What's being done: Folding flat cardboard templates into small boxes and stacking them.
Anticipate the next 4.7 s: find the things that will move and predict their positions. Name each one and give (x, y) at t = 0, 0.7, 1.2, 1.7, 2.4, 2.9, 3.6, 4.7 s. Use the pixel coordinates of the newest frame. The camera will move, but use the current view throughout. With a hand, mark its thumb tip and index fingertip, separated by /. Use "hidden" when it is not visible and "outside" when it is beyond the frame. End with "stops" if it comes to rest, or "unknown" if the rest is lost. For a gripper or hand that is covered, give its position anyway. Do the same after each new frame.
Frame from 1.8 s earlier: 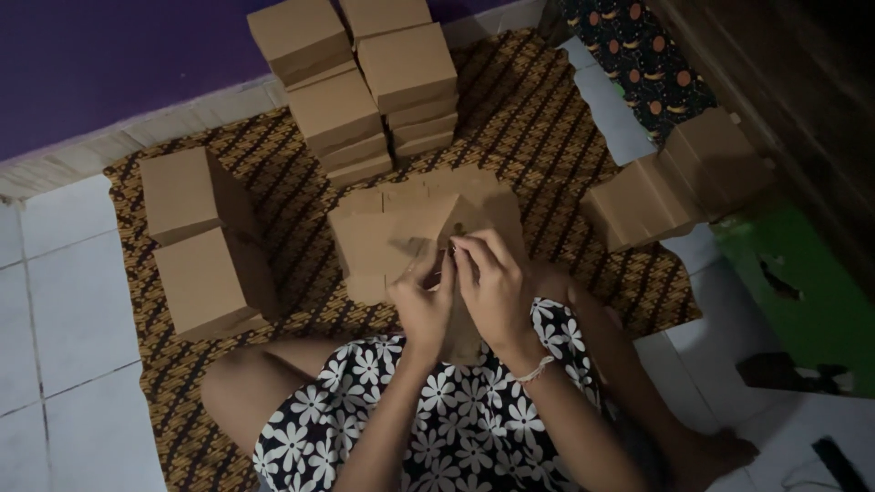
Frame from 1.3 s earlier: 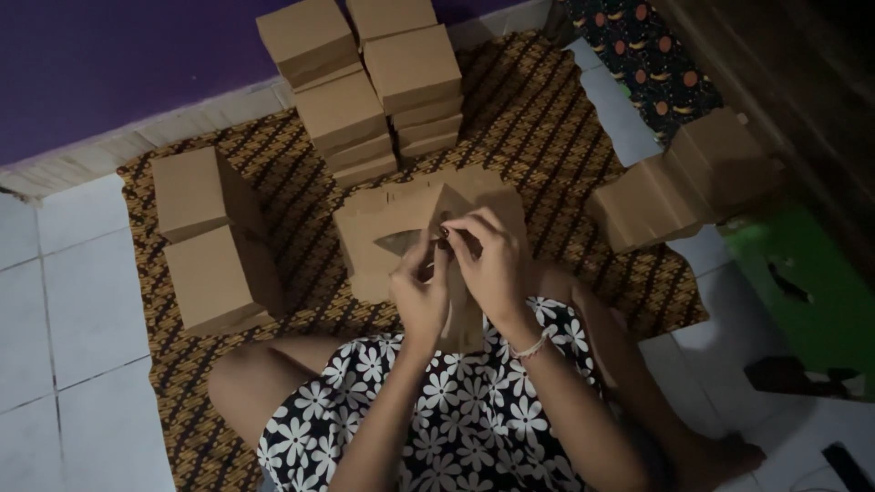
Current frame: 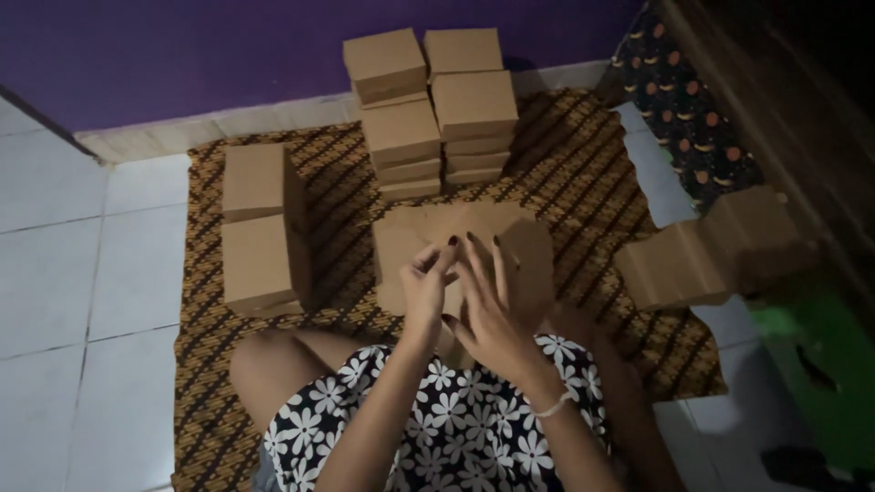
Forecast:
small brown cardboard box: (465, 267) (459, 262) (431, 276) (428, 298) (443, 312) (447, 347) (453, 371) (482, 336)
left hand: (461, 237)/(463, 250) (411, 253)/(418, 251) (368, 265)/(386, 261) (372, 310)/(377, 255) (369, 346)/(387, 323) (375, 394)/(374, 350) (356, 387)/(375, 360) (399, 309)/(422, 314)
right hand: (446, 313)/(447, 259) (503, 284)/(529, 250) (477, 318)/(489, 282) (475, 336)/(434, 335) (499, 317)/(491, 319) (531, 305)/(505, 321) (546, 324)/(537, 329) (550, 374)/(549, 304)

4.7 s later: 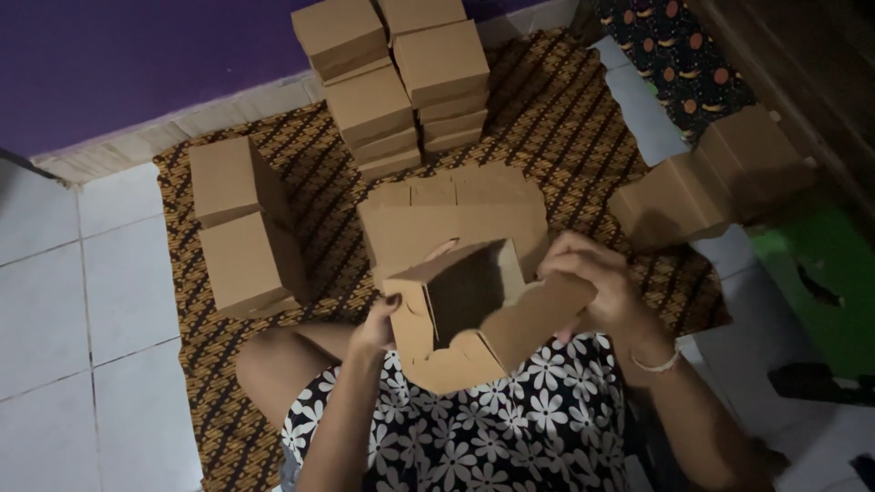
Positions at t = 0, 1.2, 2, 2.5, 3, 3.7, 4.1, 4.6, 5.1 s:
small brown cardboard box: (476, 314) (448, 312) (456, 339) (459, 359) (474, 324) (454, 325) (447, 331) (435, 338) (388, 193)
left hand: (392, 296)/(417, 297) (412, 327)/(422, 328) (397, 330)/(390, 331) (399, 365)/(402, 354) (400, 301)/(422, 280) (406, 297)/(408, 277) (400, 292)/(398, 272) (414, 316)/(401, 281) (288, 349)/(321, 313)
right hand: (543, 349)/(535, 277) (531, 348)/(530, 265) (509, 275)/(501, 253) (519, 292)/(505, 278) (537, 271)/(510, 253) (507, 273)/(497, 259) (483, 280)/(483, 256) (452, 333)/(436, 306) (421, 178)/(410, 187)

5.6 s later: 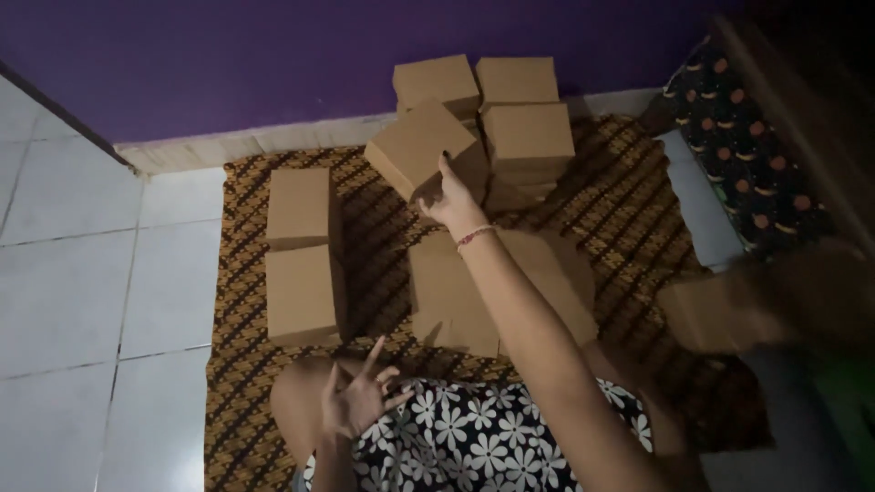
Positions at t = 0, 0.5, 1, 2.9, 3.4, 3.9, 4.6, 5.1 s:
small brown cardboard box: (421, 150) (436, 140) (444, 141) stops
brown cardboard box template: (499, 297) (499, 297) (499, 297) (499, 297) (499, 297) (495, 290) (594, 341) (659, 361)
left hand: (335, 365)/(384, 338) (333, 352)/(381, 333) (334, 348)/(380, 331) stops
right hand: (443, 154)/(428, 168) (445, 151)/(441, 164) (448, 149)/(448, 156) (541, 245)/(552, 216) (530, 307)/(583, 300) (563, 292)/(580, 278) (634, 366)/(648, 348) (683, 375)/(704, 357)

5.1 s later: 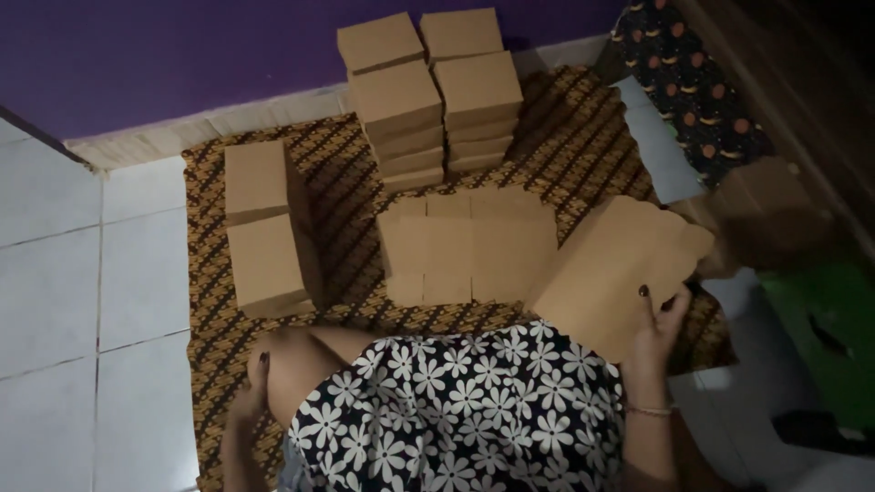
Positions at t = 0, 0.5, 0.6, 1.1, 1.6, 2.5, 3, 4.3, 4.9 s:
brown cardboard box template: (615, 280) (607, 281) (603, 281) (497, 287) (453, 350) (430, 307) (453, 298) stops
left hand: (267, 362)/(261, 373) (267, 363)/(248, 392) (272, 363)/(247, 390) (474, 336)/(431, 282) (427, 334)/(412, 289) (409, 321)/(427, 348) (454, 329)/(454, 306) (476, 334)/(471, 304) (475, 338)/(468, 309)
right hand: (643, 296)/(663, 277) (636, 300)/(661, 282) (625, 302)/(651, 283) (465, 390)/(459, 348) (497, 318)/(480, 276) (483, 316)/(474, 312) (500, 312)/(502, 296) (487, 322)/(494, 314) (485, 321)/(488, 310)

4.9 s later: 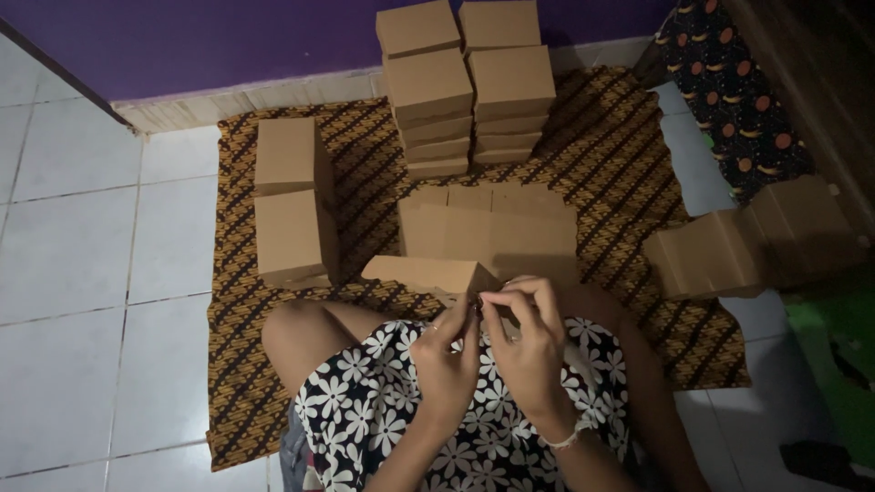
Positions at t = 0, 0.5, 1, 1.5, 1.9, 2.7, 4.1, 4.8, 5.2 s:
brown cardboard box template: (458, 283) (457, 283) (461, 276) (454, 266) (439, 264) (523, 264) (505, 280) (498, 285) (498, 279)
left hand: (473, 323)/(468, 294) (474, 331)/(468, 290) (460, 316)/(452, 282) (456, 293)/(451, 280) (444, 292)/(443, 277) (534, 399)/(537, 346) (514, 355)/(510, 357) (516, 325)/(519, 335) (520, 318)/(528, 317)
right hand: (483, 307)/(487, 296) (480, 304)/(483, 298) (457, 333)/(458, 297) (442, 345)/(446, 298) (471, 339)/(471, 314) (566, 307)/(616, 220) (540, 324)/(545, 328) (531, 303)/(536, 310) (536, 297)/(542, 301)

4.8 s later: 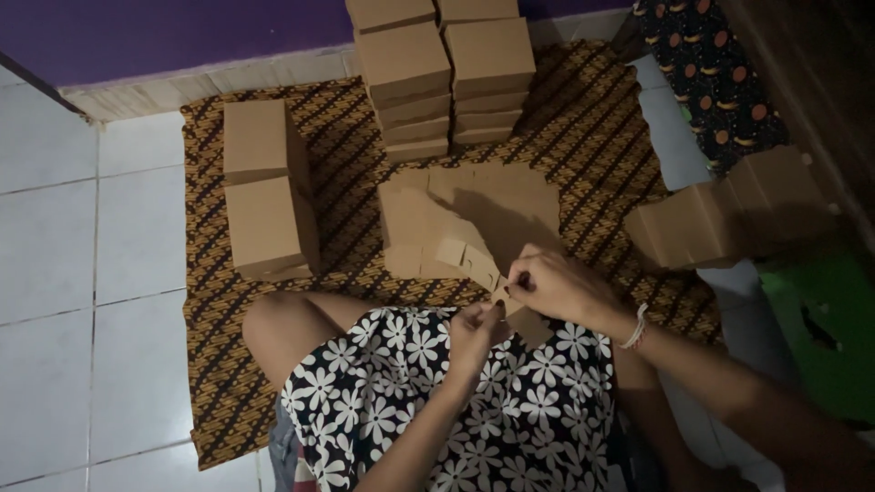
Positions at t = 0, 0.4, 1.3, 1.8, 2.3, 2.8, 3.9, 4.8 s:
left hand: (501, 307)/(504, 316) (504, 299)/(513, 298) (499, 281)/(503, 279) (508, 290)/(504, 280) (507, 288)/(505, 279) (503, 287)/(504, 279) (503, 282)/(502, 274) (501, 275)/(502, 266)
right hand: (515, 284)/(520, 290) (520, 277)/(526, 281) (512, 275)/(525, 265) (516, 270)/(525, 261) (518, 272)/(524, 260) (514, 270)/(519, 260) (511, 265)/(515, 262) (503, 258)/(513, 260)

